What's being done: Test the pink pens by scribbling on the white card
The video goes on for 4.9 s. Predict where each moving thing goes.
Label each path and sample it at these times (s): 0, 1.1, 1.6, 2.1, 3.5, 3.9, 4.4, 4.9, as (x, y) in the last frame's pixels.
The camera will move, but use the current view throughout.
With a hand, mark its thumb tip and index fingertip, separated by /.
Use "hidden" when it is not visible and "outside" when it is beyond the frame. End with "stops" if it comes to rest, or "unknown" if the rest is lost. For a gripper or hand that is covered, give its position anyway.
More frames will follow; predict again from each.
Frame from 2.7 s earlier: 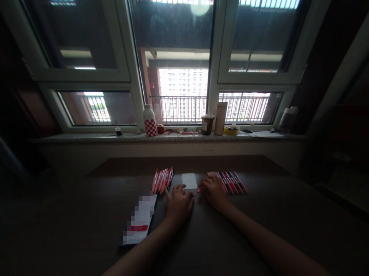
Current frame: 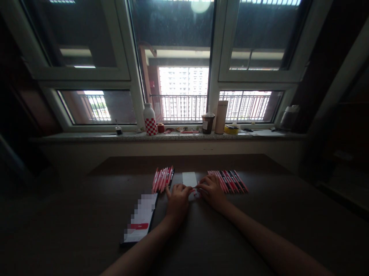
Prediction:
pink and black pen: (191, 188) (182, 186) (181, 185) (181, 186) (184, 187) (182, 187) (182, 187) (187, 188)
left hand: (191, 191)/(193, 189) (182, 191)/(186, 185) (184, 189)/(184, 185) (183, 191)/(183, 188) (187, 190)/(187, 189) (185, 190)/(183, 188) (186, 192)/(184, 189) (190, 193)/(191, 188)
right hand: (199, 189)/(196, 188) (204, 185)/(202, 185) (205, 184)/(203, 185) (205, 185)/(202, 185) (202, 187)/(200, 187) stops

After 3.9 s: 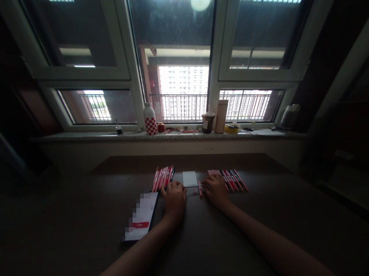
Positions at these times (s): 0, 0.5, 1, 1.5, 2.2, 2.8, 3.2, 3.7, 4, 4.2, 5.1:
left hand: (185, 189)/(183, 187) (186, 191)/(185, 189) (190, 192)/(191, 187) (188, 190)/(190, 190) (190, 193)/(191, 192) (189, 194)/(188, 188) (190, 194)/(181, 186) (190, 194)/(182, 189) stops
right hand: (204, 184)/(202, 185) (204, 184)/(202, 185) (202, 185)/(200, 185) (202, 186)/(199, 183) (203, 185)/(200, 183) (203, 185)/(200, 183) (205, 187)/(200, 183) (204, 187)/(200, 185) (202, 185)/(199, 184) (199, 186)/(197, 184) (197, 192)/(196, 189)

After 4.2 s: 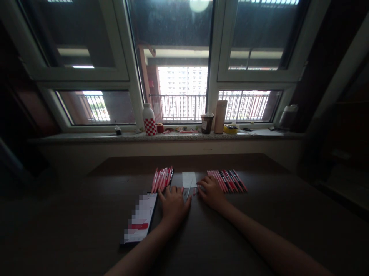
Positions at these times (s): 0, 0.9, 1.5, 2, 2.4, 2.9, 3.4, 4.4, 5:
left hand: (190, 195)/(182, 190) (190, 195)/(182, 190) (190, 195)/(183, 188) (194, 200)/(198, 191) (195, 201)/(198, 196) (191, 197)/(197, 194) (190, 191)/(193, 190) stops

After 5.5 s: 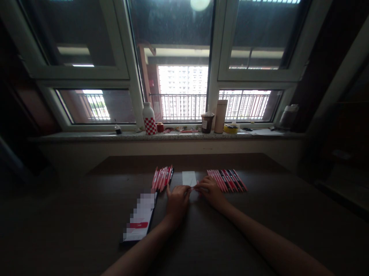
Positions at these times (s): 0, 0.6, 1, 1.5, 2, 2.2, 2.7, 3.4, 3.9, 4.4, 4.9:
right hand: (196, 189)/(194, 188) (197, 188)/(196, 186) (196, 188)/(196, 189) (196, 187)/(196, 190) (204, 185)/(196, 182) (204, 188)/(196, 188) (203, 189)/(197, 188) (207, 184)/(200, 183) (205, 185)/(199, 184) (201, 186)/(196, 185) (199, 187)/(196, 186)

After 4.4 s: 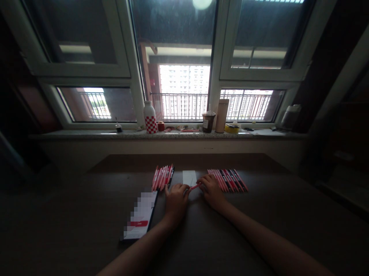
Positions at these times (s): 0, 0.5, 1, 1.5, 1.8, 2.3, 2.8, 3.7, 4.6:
pink pen barrel: (195, 187) (194, 187) (197, 184) (201, 180) (201, 180) (198, 184) (197, 190) stops

